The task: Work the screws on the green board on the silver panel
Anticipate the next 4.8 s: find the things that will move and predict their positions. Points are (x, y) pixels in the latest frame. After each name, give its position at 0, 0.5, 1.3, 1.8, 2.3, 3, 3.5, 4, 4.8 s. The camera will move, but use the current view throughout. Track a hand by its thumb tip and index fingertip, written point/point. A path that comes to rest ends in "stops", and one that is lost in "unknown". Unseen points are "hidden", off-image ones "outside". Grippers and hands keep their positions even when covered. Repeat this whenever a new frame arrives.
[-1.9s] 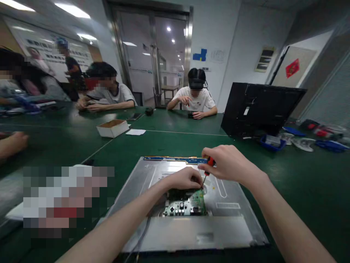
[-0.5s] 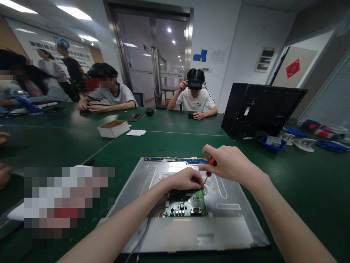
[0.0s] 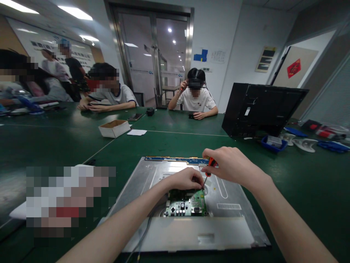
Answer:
right hand: (204, 167)/(207, 161) (205, 168)/(204, 161) (208, 166)/(205, 162) (206, 167)/(204, 162) (206, 167)/(205, 161) (202, 169)/(202, 161) (204, 159)/(206, 161) (207, 170)/(200, 164) (200, 160)/(204, 162)

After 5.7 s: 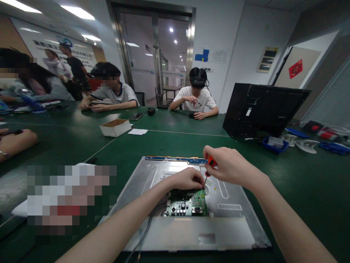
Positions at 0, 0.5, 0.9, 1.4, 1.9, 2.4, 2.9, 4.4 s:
right hand: (208, 166)/(206, 161) (207, 162)/(209, 162) (206, 168)/(213, 166) (209, 172)/(205, 165) (204, 161)/(208, 162) (204, 170)/(207, 164) (209, 170)/(204, 163) (202, 166)/(207, 163)

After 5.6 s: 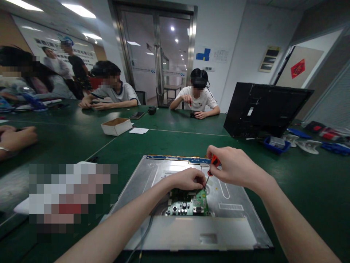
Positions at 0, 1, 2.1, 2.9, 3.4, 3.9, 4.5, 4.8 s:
right hand: (212, 165)/(210, 161) (209, 172)/(205, 164) (214, 169)/(209, 163) (205, 162)/(212, 166) (205, 163)/(214, 167) (206, 165)/(211, 164) (206, 169)/(206, 163) (211, 167)/(207, 161)

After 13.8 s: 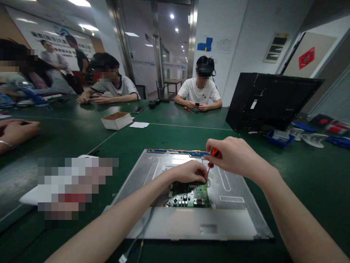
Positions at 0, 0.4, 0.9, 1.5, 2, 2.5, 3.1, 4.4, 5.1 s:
orange and black screwdriver: (211, 163) (211, 163) (211, 163) (212, 162) (212, 162) (212, 163) (218, 158) stops
left hand: (205, 183)/(207, 183) (204, 184)/(206, 184) (204, 183)/(206, 185) (202, 182)/(206, 184) (204, 183)/(207, 184) (205, 183)/(207, 184) (203, 180)/(207, 181) (176, 174)/(179, 177) (177, 176)/(182, 180)
right hand: (207, 156)/(210, 153) (207, 157)/(210, 154) (210, 158)/(210, 152) (211, 157)/(210, 152) (211, 157)/(210, 153) (210, 157)/(212, 152) (217, 151)/(218, 146) (220, 150)/(221, 145) (218, 151)/(218, 147)

